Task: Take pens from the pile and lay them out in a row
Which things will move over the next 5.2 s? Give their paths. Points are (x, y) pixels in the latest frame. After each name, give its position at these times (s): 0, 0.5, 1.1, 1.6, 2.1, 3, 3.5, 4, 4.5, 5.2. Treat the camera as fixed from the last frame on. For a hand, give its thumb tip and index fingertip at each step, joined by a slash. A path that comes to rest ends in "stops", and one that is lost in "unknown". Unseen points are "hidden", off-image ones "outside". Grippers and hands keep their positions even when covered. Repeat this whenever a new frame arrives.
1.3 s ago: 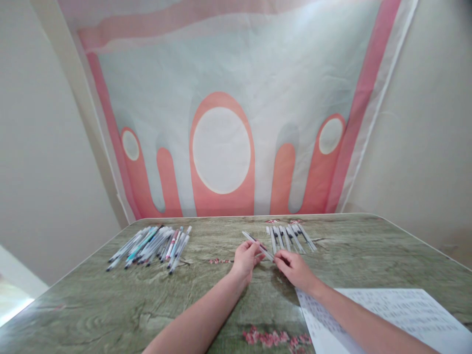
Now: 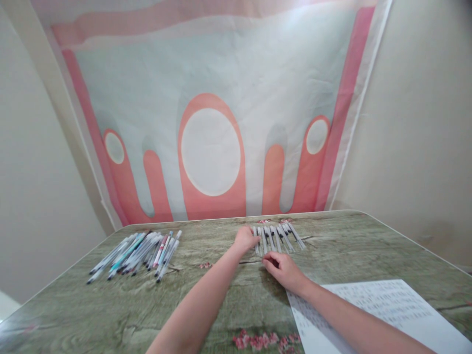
clear gel pen: (167, 261) (167, 261) (167, 261) (167, 261) (167, 261) (170, 254) (198, 253) (259, 276) (258, 280) (256, 283)
left hand: (259, 238)/(255, 236) (255, 244)/(254, 239) (270, 253)/(269, 254) (259, 234)/(258, 235) (255, 232)/(255, 231) (181, 246)/(175, 244) (210, 239)/(208, 244) (271, 251)/(274, 262) (271, 255)/(275, 264) (264, 252)/(265, 257)
right hand: (266, 262)/(263, 265) (268, 256)/(267, 253) (269, 255)/(267, 251) (270, 254)/(269, 245) (270, 255)/(268, 248) (268, 259)/(268, 253) (268, 257)/(267, 253) (274, 247)/(272, 258) stops

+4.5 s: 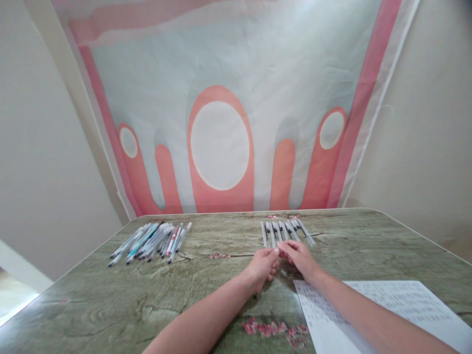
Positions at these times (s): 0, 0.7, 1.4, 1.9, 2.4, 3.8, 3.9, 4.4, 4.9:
clear gel pen: (268, 270) (266, 274) (254, 251) hidden hidden (257, 237) (257, 237) (258, 236) (264, 234)
left hand: (281, 248)/(284, 257) (273, 245)/(273, 250) (269, 238)/(265, 232) (258, 228)/(258, 228) (260, 227)/(260, 226) (254, 224)/(258, 227) (254, 224)/(258, 227) (249, 221)/(253, 226) (257, 225)/(258, 225)
right hand: (280, 244)/(282, 254) (281, 242)/(281, 252) (281, 241)/(277, 251) (281, 241)/(275, 250) (280, 242)/(275, 251) (270, 257)/(273, 264) (270, 257)/(272, 263) (270, 257)/(274, 263) (273, 250)/(275, 257)

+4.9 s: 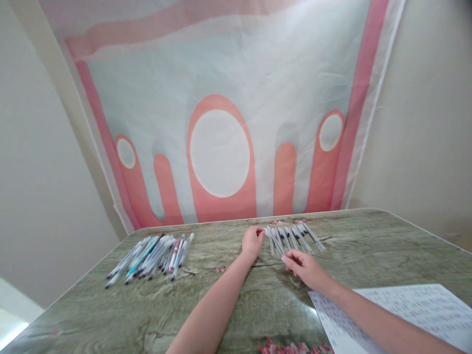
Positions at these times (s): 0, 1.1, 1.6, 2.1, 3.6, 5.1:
left hand: (264, 233)/(265, 233) (266, 232)/(267, 232) (276, 245)/(278, 244) (266, 242)/(265, 241) (264, 243)/(263, 243) (262, 241)/(260, 243)

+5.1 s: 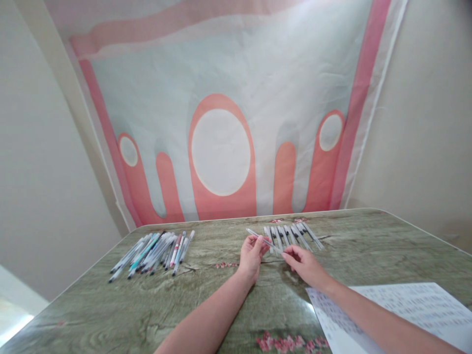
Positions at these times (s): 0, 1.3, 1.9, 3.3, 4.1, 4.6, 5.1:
left hand: (261, 238)/(259, 240) (265, 241)/(264, 242) (261, 237)/(259, 239) (277, 247)/(278, 246) (280, 248)/(277, 248) (267, 233)/(269, 231) (263, 233)/(265, 231)

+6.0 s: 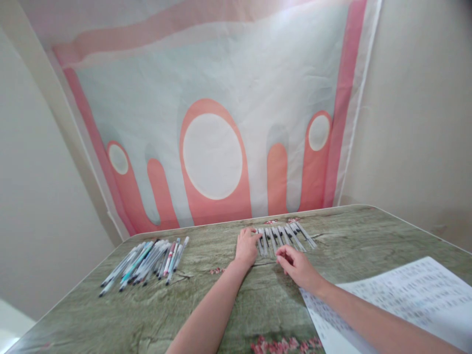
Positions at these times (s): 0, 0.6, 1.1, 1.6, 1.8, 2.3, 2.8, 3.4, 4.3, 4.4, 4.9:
left hand: (255, 242)/(263, 234) (257, 243)/(263, 237) (259, 244)/(264, 239) (258, 243)/(262, 239) (258, 243)/(262, 237) (258, 243)/(262, 239) (256, 242)/(259, 236) (255, 243)/(257, 236) (236, 236)/(238, 231) (223, 236)/(225, 231) (184, 251)/(177, 250)

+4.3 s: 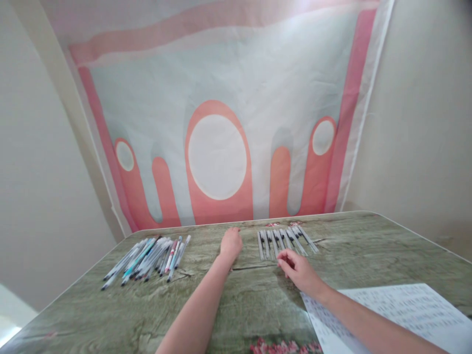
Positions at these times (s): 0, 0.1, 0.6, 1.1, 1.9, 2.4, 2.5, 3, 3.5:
white gel pen: (171, 256) (171, 256) (172, 255) (174, 253) (277, 275) (273, 283) stops
left hand: (238, 237)/(240, 231) (225, 236)/(227, 231) (185, 249)/(179, 247) (188, 249)/(182, 250) (284, 267)/(282, 278) (283, 260)/(287, 269) (283, 261)/(286, 271) stops
right hand: (280, 262)/(279, 262) (280, 262)/(279, 262) (280, 262)/(278, 262) (280, 262)/(279, 263) (287, 251)/(284, 257) (285, 254)/(283, 260) stops

